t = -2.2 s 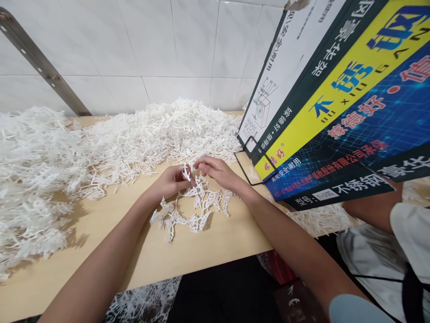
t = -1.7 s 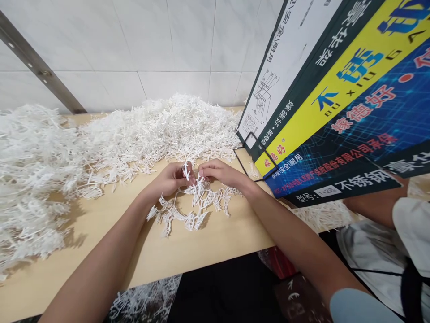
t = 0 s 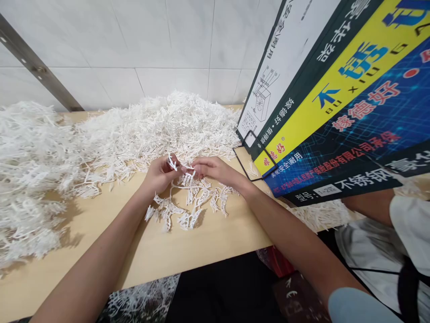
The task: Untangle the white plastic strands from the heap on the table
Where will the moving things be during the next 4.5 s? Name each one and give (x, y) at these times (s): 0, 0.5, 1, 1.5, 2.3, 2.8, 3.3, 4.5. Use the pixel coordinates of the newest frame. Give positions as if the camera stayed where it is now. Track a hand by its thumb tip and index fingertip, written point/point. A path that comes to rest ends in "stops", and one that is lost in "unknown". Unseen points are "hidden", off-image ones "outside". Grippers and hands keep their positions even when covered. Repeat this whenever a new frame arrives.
tangled bunch of white plastic strands: (186, 197) (187, 196) (189, 198) (188, 197) (185, 201) (186, 197) (190, 201) (177, 201)
left hand: (190, 173)/(176, 169) (192, 170)/(177, 169) (198, 178)/(184, 169) (194, 172)/(178, 166) (189, 176)/(174, 167) (190, 168)/(179, 160) (195, 172)/(181, 163) (149, 139)/(170, 154)
right hand: (194, 167)/(192, 173) (200, 162)/(195, 161) (199, 162)/(204, 170) (194, 162)/(193, 167) (199, 161)/(196, 164) (184, 170)/(193, 175) (200, 170)/(208, 178) (184, 190)/(185, 185)

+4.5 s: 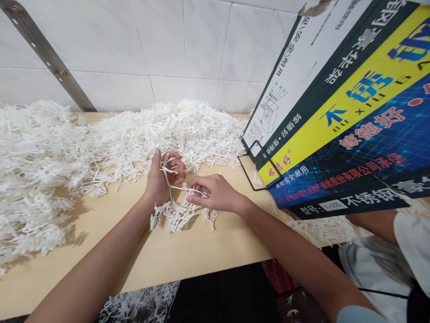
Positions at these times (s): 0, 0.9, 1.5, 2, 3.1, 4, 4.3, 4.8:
tangled bunch of white plastic strands: (183, 206) (212, 187) (183, 264) (210, 265) (199, 224) (196, 223) (193, 227) (191, 232)
left hand: (161, 145)/(179, 159) (182, 178)/(188, 174) (205, 193)/(214, 192) (211, 213)/(221, 212) (191, 172)/(190, 175) (199, 167)/(195, 177) (207, 176)/(199, 184) (206, 179)/(188, 189)
right hand: (190, 195)/(191, 190) (231, 166)/(231, 165) (200, 288)/(195, 293) (204, 265)/(201, 257) (200, 171)/(200, 178) (204, 172)/(201, 164) (201, 172)/(199, 169) (220, 154)/(211, 157)

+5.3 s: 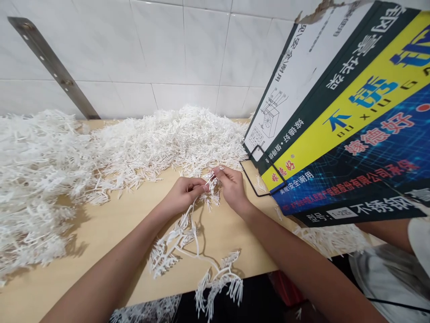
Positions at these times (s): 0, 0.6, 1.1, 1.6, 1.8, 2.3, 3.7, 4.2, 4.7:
tangled bunch of white plastic strands: (191, 240) (191, 242) (190, 243) (190, 244) (192, 244) (189, 247) (201, 210) (217, 191) (209, 208)
left hand: (209, 186)/(203, 197) (203, 189)/(196, 199) (208, 186)/(192, 194) (201, 188)/(189, 193) (201, 189)/(188, 194) (202, 190)/(187, 197) (197, 177)/(197, 158) (205, 180)/(205, 182) (172, 188)/(157, 157)
right hand: (213, 166)/(215, 181) (207, 174)/(202, 178) (203, 173)/(209, 185) (206, 170)/(211, 180) (205, 173)/(206, 181) (207, 168)/(209, 177) (203, 188)/(207, 190) (219, 171)/(222, 172) (207, 192)/(206, 189)

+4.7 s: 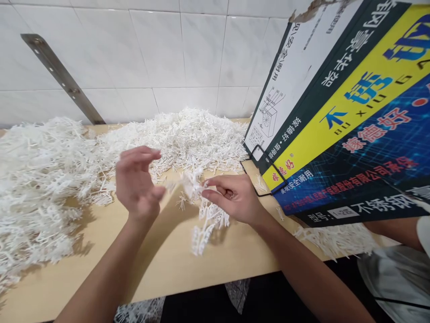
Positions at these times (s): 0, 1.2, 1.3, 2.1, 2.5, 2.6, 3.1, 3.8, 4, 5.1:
tangled bunch of white plastic strands: (207, 208) (214, 201) (213, 202) (201, 204) (207, 200) (207, 201) (197, 201) (201, 196) (200, 206) (197, 211)
left hand: (169, 188)/(155, 159) (213, 195)/(213, 205) (211, 194)/(213, 201) (209, 206)/(210, 204) (195, 194)/(207, 190) (196, 194)/(204, 193) (203, 195)/(205, 196) (185, 169)/(196, 165) (201, 183)/(205, 179) (192, 180)/(192, 182)
right hand: (204, 192)/(205, 189) (230, 161)/(224, 165) (234, 160)/(228, 162) (223, 182)/(211, 186) (219, 181)/(222, 194) (215, 182)/(221, 201) (206, 197)/(191, 177) (205, 187)/(209, 196) (203, 197)/(209, 207) (207, 205)/(217, 215)

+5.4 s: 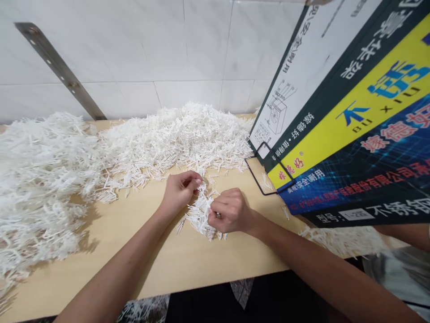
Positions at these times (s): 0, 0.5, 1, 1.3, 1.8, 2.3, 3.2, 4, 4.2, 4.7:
tangled bunch of white plastic strands: (203, 213) (217, 198) (210, 212) (209, 206) (210, 208) (207, 207) (206, 208) (208, 214) (205, 209) (204, 211)
left hand: (202, 178)/(201, 182) (203, 181)/(203, 182) (212, 182)/(211, 187) (202, 176)/(198, 183) (192, 169)/(194, 165) (206, 179)/(204, 186) (204, 179)/(212, 182) (172, 160)/(174, 171) (197, 170)/(197, 161) (211, 184)/(206, 192)
right hand: (214, 206)/(224, 216) (225, 190)/(239, 201) (219, 204)/(229, 213) (218, 199)/(229, 210) (219, 205)/(227, 214) (216, 203)/(224, 212) (216, 206)/(224, 215) (218, 211)/(226, 219) (216, 208)/(223, 216) (214, 206)/(220, 213)

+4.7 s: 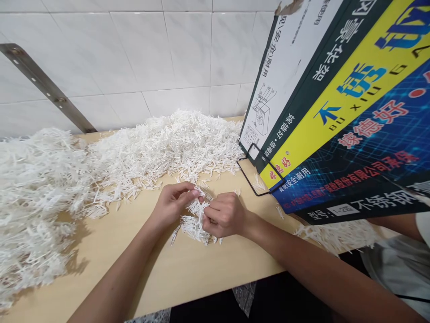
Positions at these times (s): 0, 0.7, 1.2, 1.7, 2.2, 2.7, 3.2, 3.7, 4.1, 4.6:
tangled bunch of white plastic strands: (197, 219) (199, 222) (197, 226) (199, 216) (196, 213) (197, 212) (197, 210) (200, 211) (199, 210) (196, 208)
left hand: (201, 191)/(198, 199) (201, 190)/(207, 187) (162, 170)/(165, 178) (199, 193)/(204, 192) (186, 181)/(189, 193) (189, 180)/(194, 171) (190, 184)/(186, 200) (178, 177)/(182, 172) (201, 191)/(200, 197) (174, 176)/(178, 172)
right hand: (207, 212)/(214, 219) (207, 216)/(214, 222) (207, 222)/(215, 227) (209, 209)/(217, 218) (208, 205)/(216, 216) (209, 206)/(218, 218) (208, 204)/(217, 216) (209, 207)/(218, 220) (208, 202)/(216, 215) (208, 206)/(217, 219)

